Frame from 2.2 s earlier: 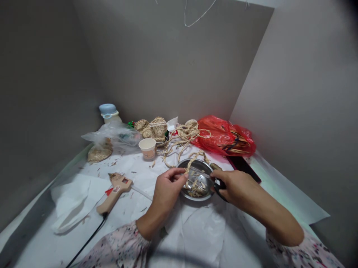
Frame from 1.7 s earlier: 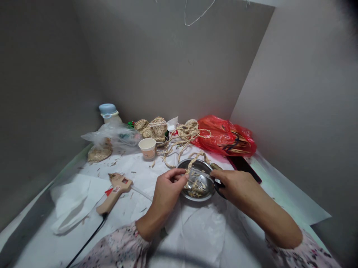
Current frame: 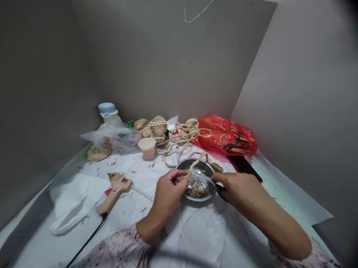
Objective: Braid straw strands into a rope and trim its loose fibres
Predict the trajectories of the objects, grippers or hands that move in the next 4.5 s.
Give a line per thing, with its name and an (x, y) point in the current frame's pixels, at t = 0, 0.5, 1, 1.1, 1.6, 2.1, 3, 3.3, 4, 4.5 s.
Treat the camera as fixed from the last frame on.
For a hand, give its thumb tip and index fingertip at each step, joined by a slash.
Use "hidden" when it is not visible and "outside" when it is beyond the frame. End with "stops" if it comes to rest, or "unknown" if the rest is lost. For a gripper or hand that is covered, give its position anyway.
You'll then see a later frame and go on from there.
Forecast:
black-handled scissors: (210, 179) (210, 180) (208, 180) (207, 180) (207, 180) (207, 181) (207, 188) (208, 190) (212, 180) (212, 177)
right hand: (228, 188)/(217, 186) (227, 189)/(218, 185) (223, 187)/(215, 185) (224, 187)/(215, 186) (223, 188)/(214, 186) (221, 189)/(214, 187) (222, 197)/(212, 192) (224, 198)/(214, 194) (226, 191)/(217, 186) (222, 190)/(217, 183)

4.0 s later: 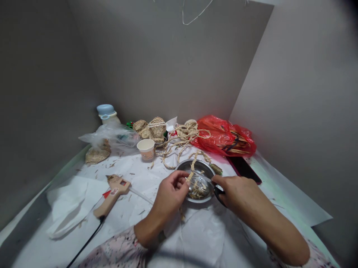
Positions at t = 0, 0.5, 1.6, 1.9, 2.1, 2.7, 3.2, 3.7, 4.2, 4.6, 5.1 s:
black-handled scissors: (210, 182) (211, 179) (209, 182) (206, 185) (205, 186) (207, 184) (222, 159) (218, 161) (209, 164) (211, 165) (212, 180)
braided straw rope: (194, 162) (191, 163) (190, 163) (190, 164) (191, 164) (192, 164) (209, 170) (204, 172) (197, 174) (196, 173) (189, 165)
left hand: (192, 182)/(190, 177) (188, 177)/(189, 175) (182, 175)/(185, 173) (184, 176)/(186, 173) (184, 176)/(186, 173) (186, 178)/(187, 175) (203, 194)/(203, 188) (201, 192)/(197, 189) (195, 190)/(193, 187) (196, 184)/(196, 185) (189, 177)/(187, 173)
right hand: (225, 193)/(216, 188) (221, 192)/(215, 185) (222, 193)/(213, 186) (215, 195)/(210, 189) (215, 196)/(210, 189) (218, 192)/(211, 186) (210, 165)/(214, 161) (204, 169)/(209, 164) (197, 169)/(202, 165) (198, 170)/(203, 165) (226, 194)/(213, 183)

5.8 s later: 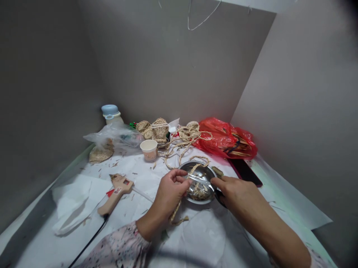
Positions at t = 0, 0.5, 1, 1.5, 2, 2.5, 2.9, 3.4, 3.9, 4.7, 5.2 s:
black-handled scissors: (210, 184) (210, 185) (214, 185) (214, 186) (215, 187) (215, 185) (214, 185) (214, 186) (215, 185) (217, 185) (218, 185)
braided straw rope: (195, 167) (195, 168) (196, 169) (198, 170) (199, 171) (198, 170) (198, 169) (198, 169) (198, 169) (200, 170) (201, 170)
left hand: (193, 180)/(187, 175) (192, 182)/(186, 176) (192, 184)/(191, 183) (191, 184)/(191, 183) (191, 185)/(191, 183) (191, 184)/(190, 181) (191, 184)/(190, 181) (190, 184)/(189, 181) (190, 184)/(190, 181) stops
right hand: (223, 191)/(216, 190) (224, 191)/(217, 193) (231, 193)/(221, 192) (229, 192)/(220, 192) (231, 194)/(223, 195) (229, 192)/(222, 191) (229, 194)/(220, 191) (229, 196)/(220, 192) (229, 195)/(220, 192) (232, 196)/(223, 192) (233, 195)/(224, 194)

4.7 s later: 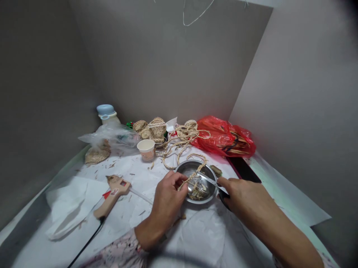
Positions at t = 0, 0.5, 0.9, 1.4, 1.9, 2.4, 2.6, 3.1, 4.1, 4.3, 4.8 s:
black-handled scissors: (215, 184) (216, 184) (219, 178) (218, 180) (217, 180) (217, 180) (220, 179) (217, 183) (219, 180) (217, 185) (217, 191)
left hand: (185, 184)/(189, 183) (184, 183)/(189, 183) (185, 182)/(186, 175) (187, 184)/(189, 179) (188, 186)/(191, 182) (186, 185)/(190, 181) (186, 185)/(190, 180) (185, 185)/(190, 180) (184, 185)/(189, 181) (184, 185)/(188, 181) (189, 184)/(191, 184)
right hand: (231, 195)/(221, 191) (231, 194)/(223, 194) (235, 193)/(226, 186) (230, 193)/(223, 185) (230, 192)/(222, 186) (232, 191)/(224, 188) (234, 193)/(227, 188) (231, 196)/(224, 191) (232, 195)/(225, 188) (231, 199)/(222, 193) (236, 206)/(224, 199)

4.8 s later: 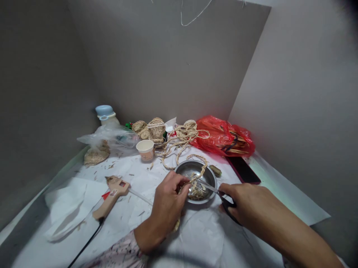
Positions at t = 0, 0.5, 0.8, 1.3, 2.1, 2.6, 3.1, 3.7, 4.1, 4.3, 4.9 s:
black-handled scissors: (216, 191) (215, 194) (212, 194) (212, 194) (211, 194) (211, 194) (221, 173) (212, 159) (210, 160) (208, 163) (209, 168)
braided straw rope: (201, 172) (204, 173) (205, 173) (207, 173) (208, 174) (209, 174) (206, 172) (199, 166) (195, 166) stops
left hand: (187, 185)/(190, 184) (185, 186)/(189, 186) (187, 187)/(190, 189) (188, 187)/(190, 189) (189, 189)/(190, 192) (188, 187)/(189, 191) (187, 186)/(190, 186) (200, 192)/(196, 188) (192, 184)/(191, 186) (195, 187)/(193, 185) (186, 182)/(185, 179)
right hand: (235, 206)/(223, 199) (235, 209)/(221, 203) (228, 210)/(218, 204) (231, 209)/(218, 203) (226, 209)/(216, 204) (227, 208)/(217, 206) (217, 181)/(220, 178) (200, 164)/(204, 158) (197, 165)/(202, 160) (196, 168)/(201, 161) (198, 170)/(200, 162)

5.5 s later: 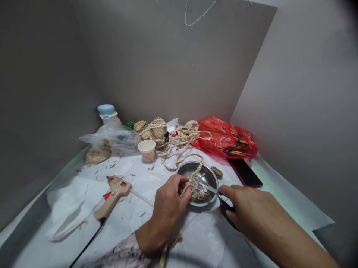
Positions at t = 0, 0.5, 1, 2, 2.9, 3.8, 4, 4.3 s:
black-handled scissors: (216, 193) (214, 194) (214, 194) (217, 193) (215, 193) (217, 182) stops
left hand: (187, 187)/(187, 184) (186, 189)/(189, 190) (188, 190)/(191, 191) (186, 190)/(189, 193) (187, 190)/(191, 194) (187, 187)/(186, 188) stops
right hand: (233, 210)/(222, 202) (231, 209)/(220, 202) (231, 205)/(220, 204) (235, 207)/(224, 202) (230, 201)/(222, 203) (231, 195)/(222, 189) (229, 194)/(220, 188) (228, 196)/(221, 191)

